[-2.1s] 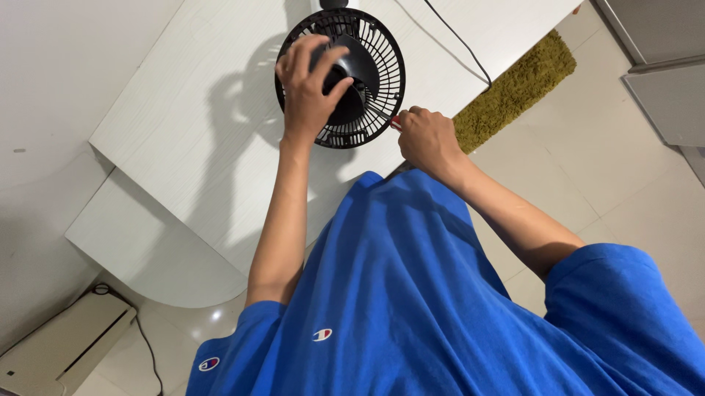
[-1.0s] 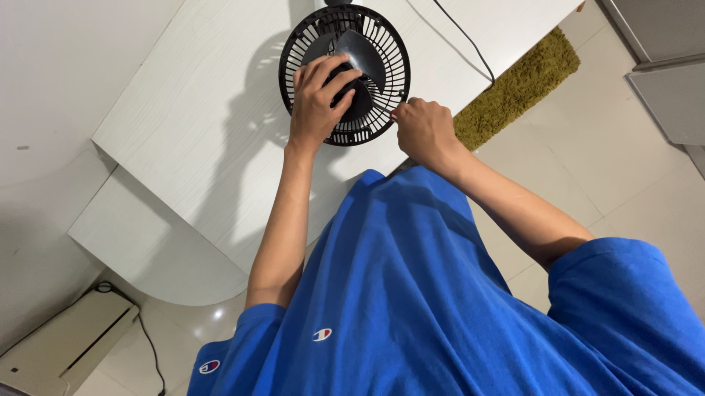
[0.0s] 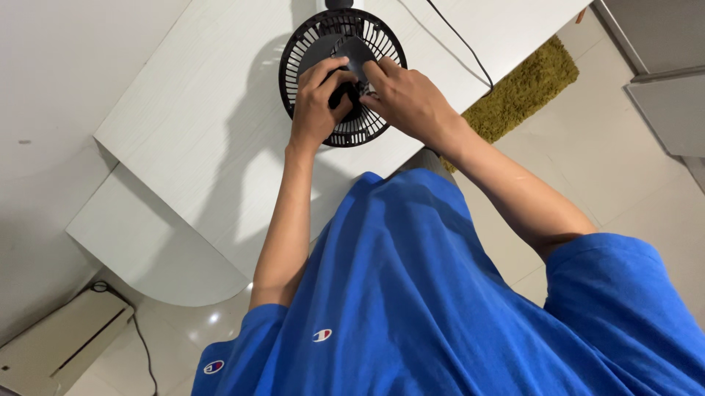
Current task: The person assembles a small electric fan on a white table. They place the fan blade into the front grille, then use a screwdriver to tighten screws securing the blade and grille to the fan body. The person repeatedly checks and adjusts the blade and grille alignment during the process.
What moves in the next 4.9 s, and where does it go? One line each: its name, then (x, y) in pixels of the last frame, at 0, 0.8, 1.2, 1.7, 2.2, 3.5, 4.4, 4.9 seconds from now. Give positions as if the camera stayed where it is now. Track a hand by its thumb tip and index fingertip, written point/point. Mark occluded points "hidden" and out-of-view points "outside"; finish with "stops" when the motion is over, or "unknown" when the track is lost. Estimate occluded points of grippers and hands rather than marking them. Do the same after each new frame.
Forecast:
small black and white fan: (343, 76) (332, 74) (330, 77) (326, 76) (326, 80) (330, 79) stops
screwdriver with stars-and-stripes handle: (369, 93) (350, 86) (352, 85) (348, 89) (352, 96) (355, 99) (354, 92) (359, 91)
left hand: (349, 99)/(352, 80) (344, 92)/(340, 58) (344, 92)/(342, 67) (342, 93)/(335, 61) (344, 94)/(339, 83) (346, 100)/(339, 66) (346, 99)/(342, 71) (347, 99)/(342, 71)
right hand: (364, 99)/(375, 77) (356, 89)/(351, 64) (361, 93)/(346, 70) (349, 100)/(344, 76) (358, 103)/(352, 80) (362, 103)/(342, 79) (361, 101)/(356, 73) (366, 100)/(358, 57)

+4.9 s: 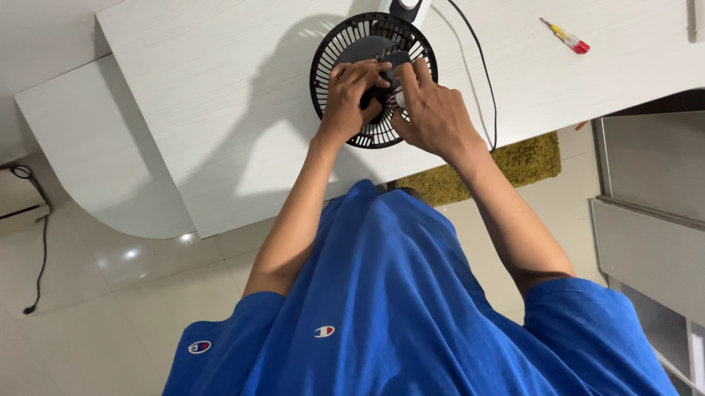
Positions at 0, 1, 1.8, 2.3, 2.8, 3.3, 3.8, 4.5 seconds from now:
right hand: (399, 111)/(412, 70) (395, 106)/(402, 78) (395, 109)/(402, 88) (402, 120)/(400, 94) (402, 113)/(394, 82) (402, 117)/(387, 86) stops

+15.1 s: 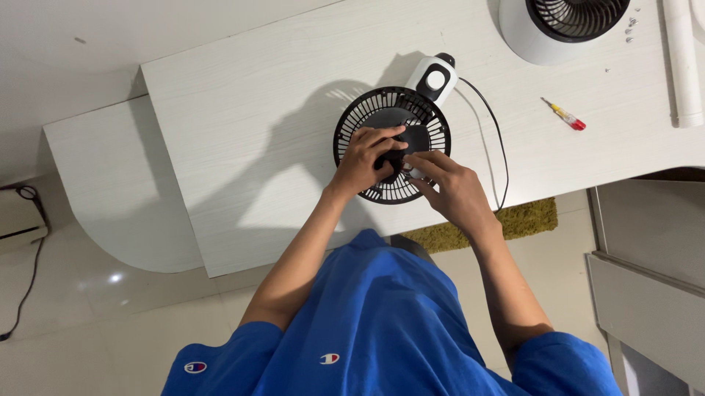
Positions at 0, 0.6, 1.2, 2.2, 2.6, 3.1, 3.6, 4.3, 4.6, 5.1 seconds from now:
screwdriver with stars-and-stripes handle: (413, 171) (419, 174) (411, 168) hidden hidden hidden hidden (471, 205) (497, 233) (549, 221)
left hand: (390, 163)/(403, 148) (391, 165)/(406, 148) (391, 163)/(404, 150) (392, 162)/(404, 150) (392, 162)/(404, 147) (394, 159)/(402, 144) (398, 157)/(406, 141) (409, 157)/(422, 144) (458, 203)/(460, 200) (559, 191)/(564, 187)
right hand: (411, 182)/(406, 159) (407, 182)/(414, 151) (401, 177)/(424, 153) (399, 175)/(419, 165) (420, 177)/(415, 149) (403, 177)/(422, 139) (403, 158)/(433, 167) (489, 203)/(495, 218) (531, 245)/(516, 254) (542, 228)/(542, 238)

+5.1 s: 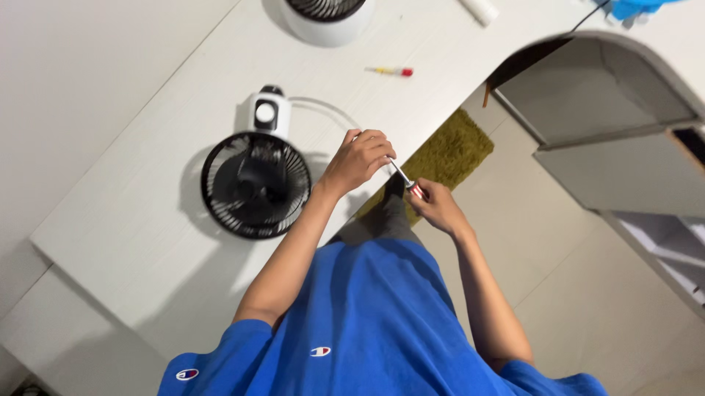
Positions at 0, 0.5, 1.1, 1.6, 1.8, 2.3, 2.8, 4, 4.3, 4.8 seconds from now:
small black and white fan: (257, 179) (257, 179) (257, 179) (257, 179) (257, 179) (257, 179) (257, 179) (263, 215) stops
screwdriver with stars-and-stripes handle: (411, 185) (454, 99) (440, 78) (419, 83) (388, 112) (331, 198) (326, 192) (325, 230) stops
left hand: (390, 164)/(392, 159) (399, 63)/(402, 48) (396, 46)/(395, 46) (383, 86)/(385, 84) (363, 119)/(364, 115) (305, 183)/(307, 174) (267, 207)/(273, 197) (223, 220)/(223, 224) (233, 240)/(232, 248) (255, 255)/(252, 261)
right hand: (408, 195)/(417, 201) (442, 113)/(445, 122) (432, 93)/(435, 100) (414, 100)/(419, 105) (386, 125)/(392, 128) (331, 203)/(340, 201) (329, 197)/(341, 192) (319, 208)/(321, 198) (316, 188)/(316, 181) (304, 177)/(302, 170)

